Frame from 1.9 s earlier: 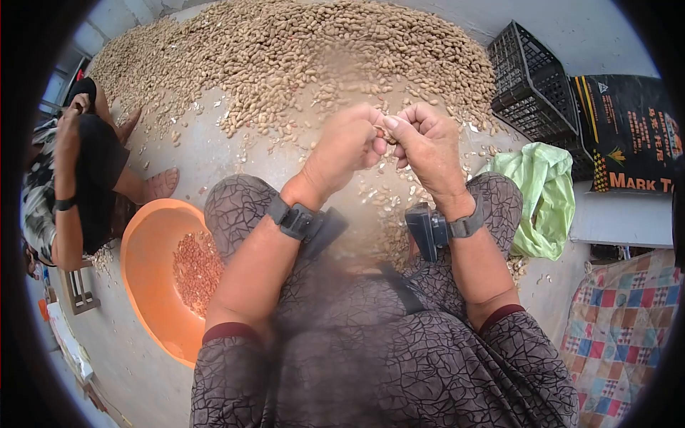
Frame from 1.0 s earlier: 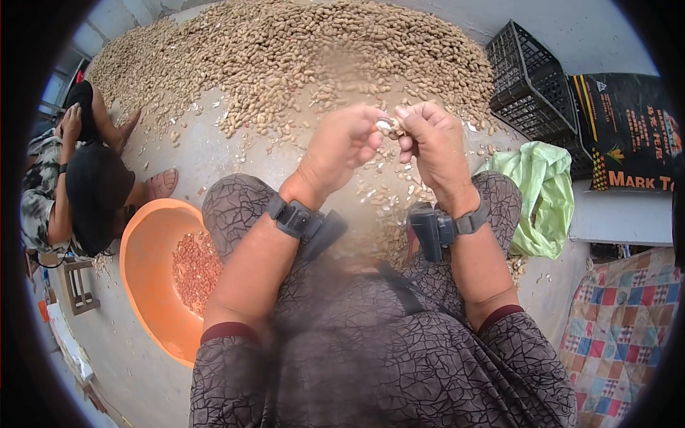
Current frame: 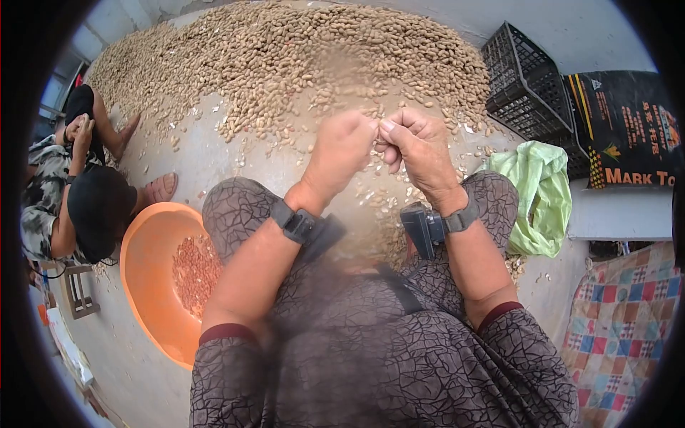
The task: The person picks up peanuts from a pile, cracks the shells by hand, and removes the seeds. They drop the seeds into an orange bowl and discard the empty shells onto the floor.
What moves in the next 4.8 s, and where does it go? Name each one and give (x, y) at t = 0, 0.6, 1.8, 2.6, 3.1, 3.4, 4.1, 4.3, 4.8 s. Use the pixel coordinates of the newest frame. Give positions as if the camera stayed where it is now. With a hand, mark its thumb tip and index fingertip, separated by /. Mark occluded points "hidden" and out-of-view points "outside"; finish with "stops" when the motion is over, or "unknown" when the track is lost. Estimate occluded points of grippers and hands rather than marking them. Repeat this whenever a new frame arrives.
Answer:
peanut pod: (379, 136) (382, 124) (391, 126) (390, 146) (382, 152) (376, 156) (362, 166) (376, 160) hidden
left hand: (376, 123)/(379, 133) (367, 115)/(372, 125) (379, 127)/(384, 134) (384, 150)/(392, 152) (375, 156)/(377, 165) (365, 160)/(370, 170) (349, 180)/(365, 171) (338, 170)/(357, 180) (273, 146)/(285, 169)
right hand: (385, 124)/(384, 136) (394, 115)/(388, 125) (402, 124)/(394, 125) (396, 124)/(388, 138) (379, 145)/(383, 149) (369, 161)/(372, 161) (376, 152)/(380, 160) (386, 141)/(387, 148) (379, 140)/(383, 152)

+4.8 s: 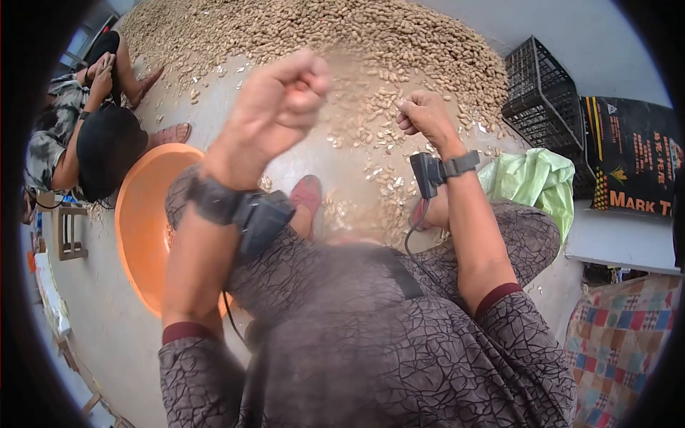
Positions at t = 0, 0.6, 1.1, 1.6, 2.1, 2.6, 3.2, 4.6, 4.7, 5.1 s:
peanut pod: hidden hidden hidden hidden hidden hidden hidden (359, 33) (355, 6) outside
peanut pod: hidden hidden hidden hidden (375, 140) hidden hidden (380, 47) (386, 32) outside
left hand: (310, 56)/(317, 73) (253, 12)/(259, 19) (286, 16)/(296, 21) (296, 14)/(302, 21) (284, 16)/(289, 22) (298, 14)/(307, 21) (286, 15)/(297, 21) outside outside outside
right hand: (398, 102)/(400, 114) (370, 140)/(375, 144) (369, 132)/(373, 134) (363, 133)/(369, 139) (376, 130)/(371, 132) (341, 138)/(346, 132) (358, 126)/(354, 133) (365, 25)/(357, 30) (368, 10)/(359, 12) outside

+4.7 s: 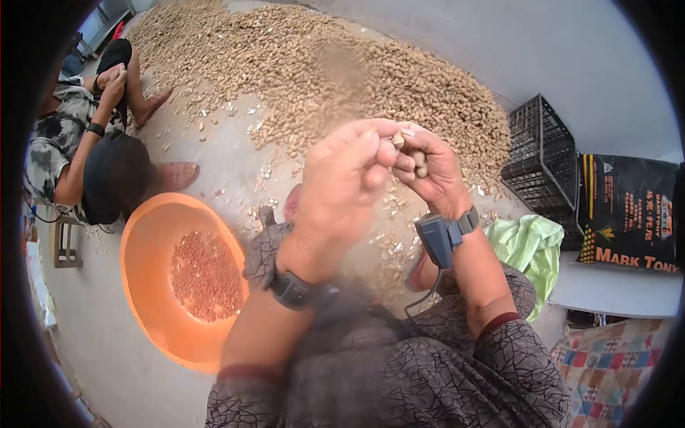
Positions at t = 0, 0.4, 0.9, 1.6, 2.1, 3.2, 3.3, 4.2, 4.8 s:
peanut pod: (398, 140) (444, 122) (480, 155) hidden hidden hidden hidden hidden (449, 118)
peanut pod: (420, 163) (466, 169) (487, 184) hidden hidden hidden hidden hidden hidden
left hand: (372, 129)/(390, 125) (428, 128)/(435, 111) (468, 141)/(475, 155) (489, 156)/(495, 153) (523, 157)/(523, 163) (469, 124)/(481, 152) (470, 125)/(482, 153) (462, 118)/(472, 123) (435, 105)/(444, 122)
right hand: (406, 131)/(396, 131) (461, 114)/(442, 113) (497, 141)/(472, 160) (502, 148)/(484, 154) (511, 162)/(489, 158) (491, 138)/(478, 158) (492, 133)/(484, 156) (478, 115)/(467, 127) (459, 117)/(452, 126)

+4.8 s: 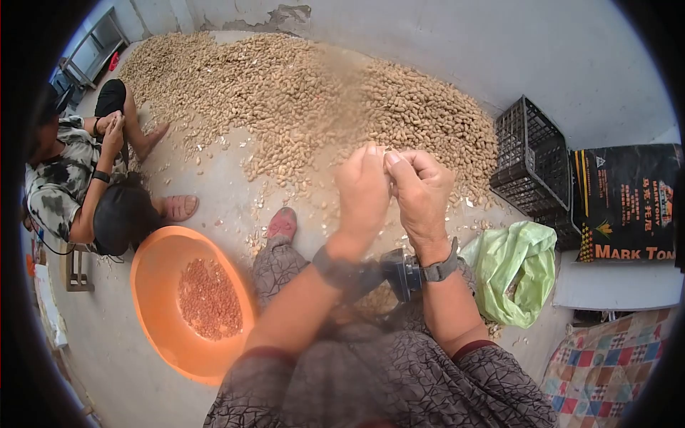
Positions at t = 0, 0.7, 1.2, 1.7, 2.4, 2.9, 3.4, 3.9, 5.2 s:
peanut pod: (386, 156) (382, 169) (402, 193) (426, 188) hidden hidden hidden hidden hidden
peanut pod: hidden hidden hidden hidden (438, 211) (422, 204) (405, 181) (412, 184) hidden
left hand: (374, 146)/(384, 160) (373, 149)/(381, 166) (400, 176)/(403, 187) (392, 175)/(403, 185) (425, 195)/(435, 195) (424, 208)/(429, 212) (391, 168)/(406, 180) (399, 188)/(415, 187) (411, 182)/(427, 173)
right hand: (394, 155)/(390, 164) (395, 167)/(393, 167) (410, 183)/(401, 180) (440, 183)/(438, 178) (441, 181)/(422, 202) (427, 181)/(410, 199) (420, 184)/(416, 176) (426, 183)/(423, 169) (418, 174)/(407, 183)

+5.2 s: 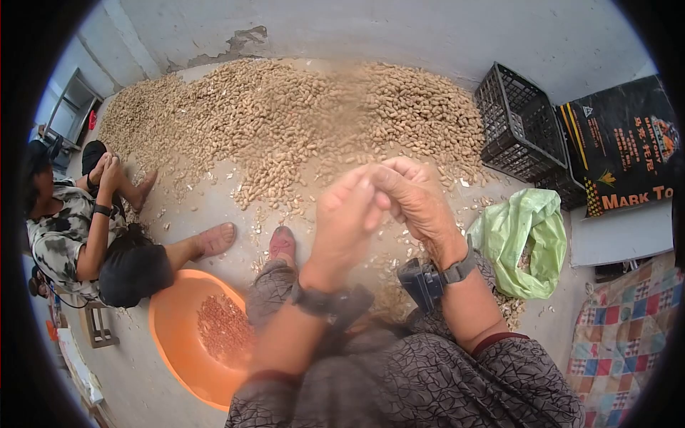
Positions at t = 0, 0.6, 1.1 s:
peanut pod: hidden (367, 168) (351, 178)
left hand: (373, 182)/(389, 169) (358, 179)/(370, 166) (345, 181)/(358, 180)
right hand: (377, 172)/(371, 184) (372, 177)/(367, 196) (360, 191)/(355, 180)

